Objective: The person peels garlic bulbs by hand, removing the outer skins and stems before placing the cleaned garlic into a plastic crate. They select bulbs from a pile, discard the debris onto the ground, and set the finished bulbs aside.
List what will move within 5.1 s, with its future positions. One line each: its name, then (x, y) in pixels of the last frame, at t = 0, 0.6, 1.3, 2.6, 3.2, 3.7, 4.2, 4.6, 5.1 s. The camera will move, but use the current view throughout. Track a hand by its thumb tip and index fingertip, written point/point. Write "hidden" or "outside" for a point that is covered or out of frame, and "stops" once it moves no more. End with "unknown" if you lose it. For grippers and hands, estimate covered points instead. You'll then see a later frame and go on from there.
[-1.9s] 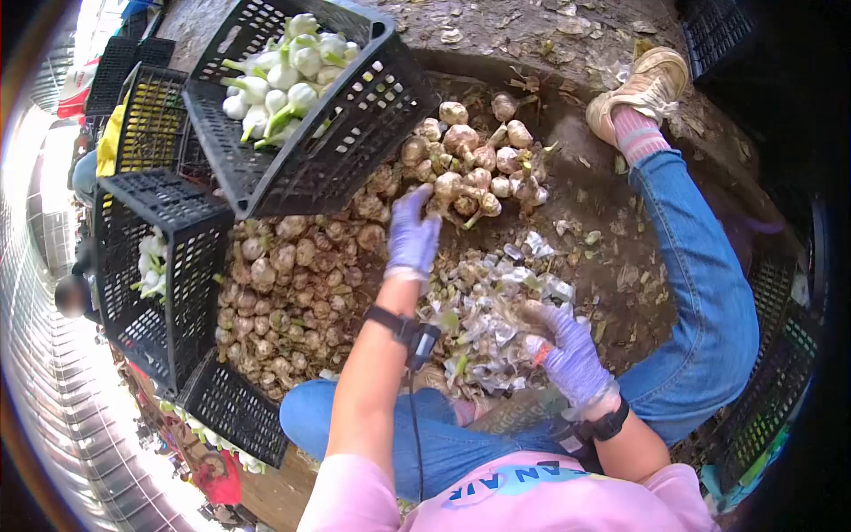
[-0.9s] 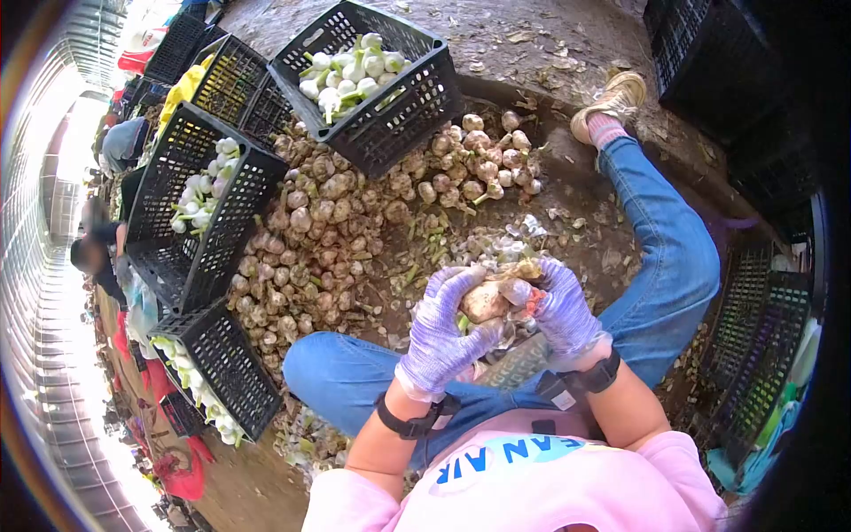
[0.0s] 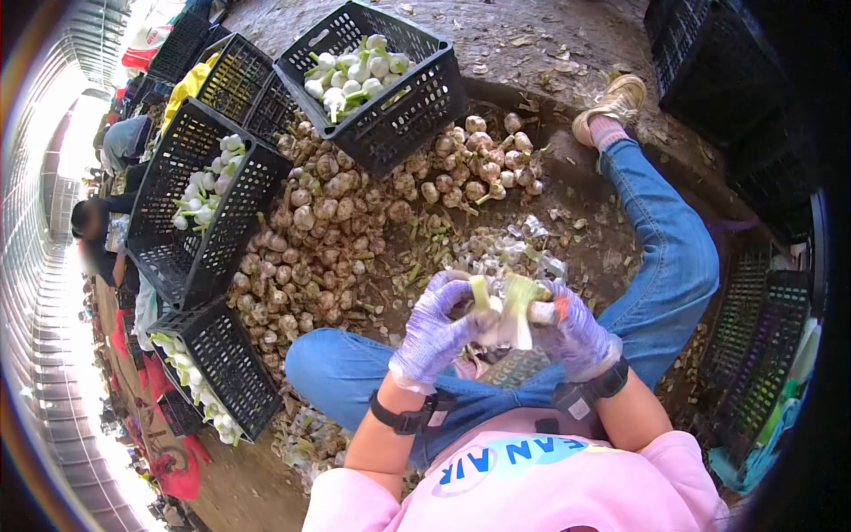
garlic bulb: (495, 317) (444, 269) hidden hidden hidden hidden hidden hidden hidden
garlic bulb: (429, 192) (429, 192) (430, 191) (480, 301) (482, 285) (486, 293) (486, 294) (468, 296) (479, 332)
left hand: (487, 318)/(482, 288) (424, 292)/(418, 252) (434, 198)/(426, 176) (499, 330)/(472, 273) (456, 275)/(477, 256) (485, 309)/(471, 268) (484, 310)/(490, 278) (452, 299)/(446, 268) (476, 314)/(475, 265)
right hand: (547, 296)/(507, 290) (568, 274)/(568, 243) (522, 251)/(513, 246) (514, 295)/(503, 277) (546, 269)/(513, 262) (520, 282)/(518, 252) (506, 308)/(511, 283) (576, 240)/(564, 234) (511, 337)/(493, 293)

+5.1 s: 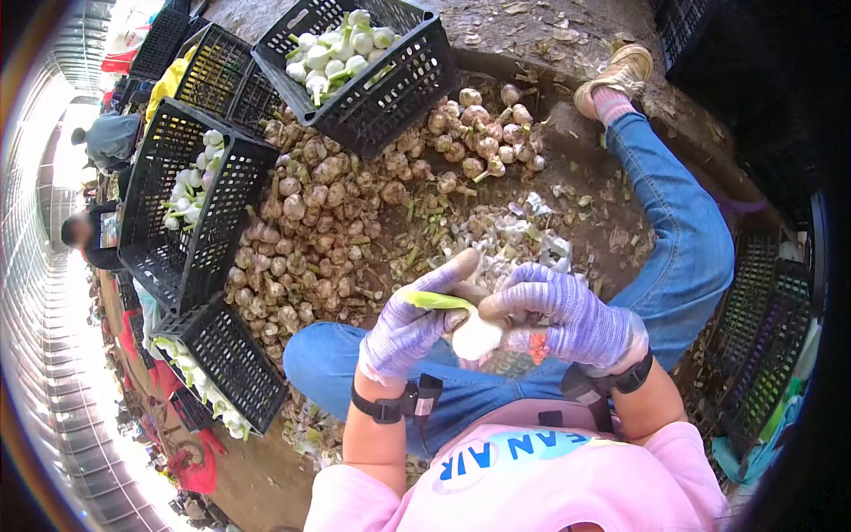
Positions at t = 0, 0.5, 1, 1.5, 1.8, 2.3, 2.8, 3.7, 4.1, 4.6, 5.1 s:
garlic bulb: (476, 335) (458, 297) (338, 142) hidden hidden hidden hidden hidden hidden hidden hidden
garlic bulb: (394, 193) (394, 193) (394, 193) (397, 189) (421, 208) (504, 280) (490, 315) (481, 315) (482, 277) (493, 284) (492, 291)
left hand: (470, 322)/(469, 264) (445, 282)/(466, 254) (322, 178)/(337, 158) (396, 204)/(406, 184) (423, 196)/(424, 191) (518, 319)/(493, 242) (511, 348)/(475, 273) (450, 294)/(497, 285) (482, 286)/(470, 249) (472, 294)/(487, 257) (468, 274)/(477, 264)
right hand: (510, 349)/(489, 299) (504, 350)/(495, 341) (512, 321)/(506, 307) (516, 258)/(506, 247) (510, 250)/(503, 241) (531, 272)/(522, 250) (527, 311)/(517, 298) (525, 312)/(512, 300) (517, 310)/(511, 272) (525, 308)/(514, 271) (537, 301)/(516, 270)

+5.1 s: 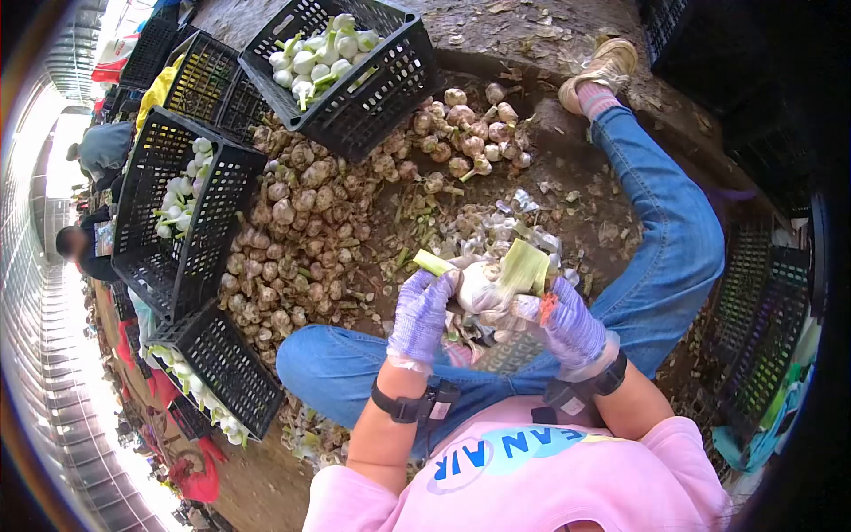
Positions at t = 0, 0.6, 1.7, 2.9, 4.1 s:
garlic bulb: (479, 287) (459, 299) (307, 100) hidden hidden
garlic bulb: (433, 182) (433, 182) (433, 182) (485, 292) (474, 299)
left hand: (453, 272)/(462, 261) (459, 286)/(461, 262) (311, 153)/(322, 136) (504, 308)/(482, 253) (471, 294)/(481, 265)
right hand: (521, 295)/(500, 266) (501, 311)/(500, 274) (481, 298)/(478, 296) (509, 264)/(501, 252) (514, 301)/(501, 286)

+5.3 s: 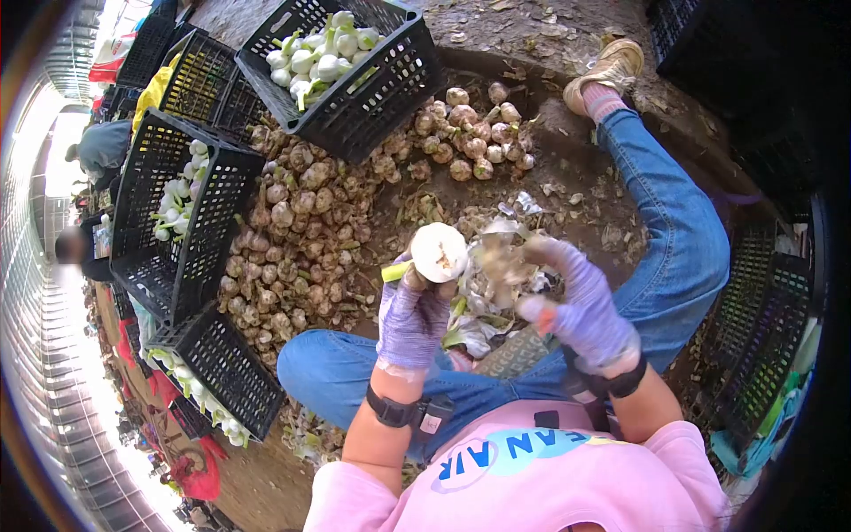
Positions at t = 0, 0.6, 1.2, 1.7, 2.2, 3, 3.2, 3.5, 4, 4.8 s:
garlic bulb: (439, 253) (278, 90) hidden hidden hidden hidden hidden hidden hidden hidden
garlic bulb: (460, 170) (460, 170) (464, 176) (496, 280) (474, 309) (489, 278) (480, 294) (485, 292) (490, 301) (482, 260)
left hand: (412, 272)/(419, 244) (310, 160)/(324, 137) (465, 172)/(457, 164) (515, 312)/(486, 242) (446, 289)/(476, 273) (450, 270)/(476, 247) (469, 297)/(477, 253) (494, 325)/(480, 259) (487, 328)/(479, 274) (468, 279)/(468, 261)
right hand: (531, 294)/(539, 247) (520, 245)/(518, 242) (514, 237)/(510, 222) (518, 268)/(510, 254) (508, 313)/(501, 299) (543, 269)/(517, 258) (558, 259)/(533, 255) (523, 288)/(520, 249) (526, 274)/(520, 264) (537, 244)/(540, 239)

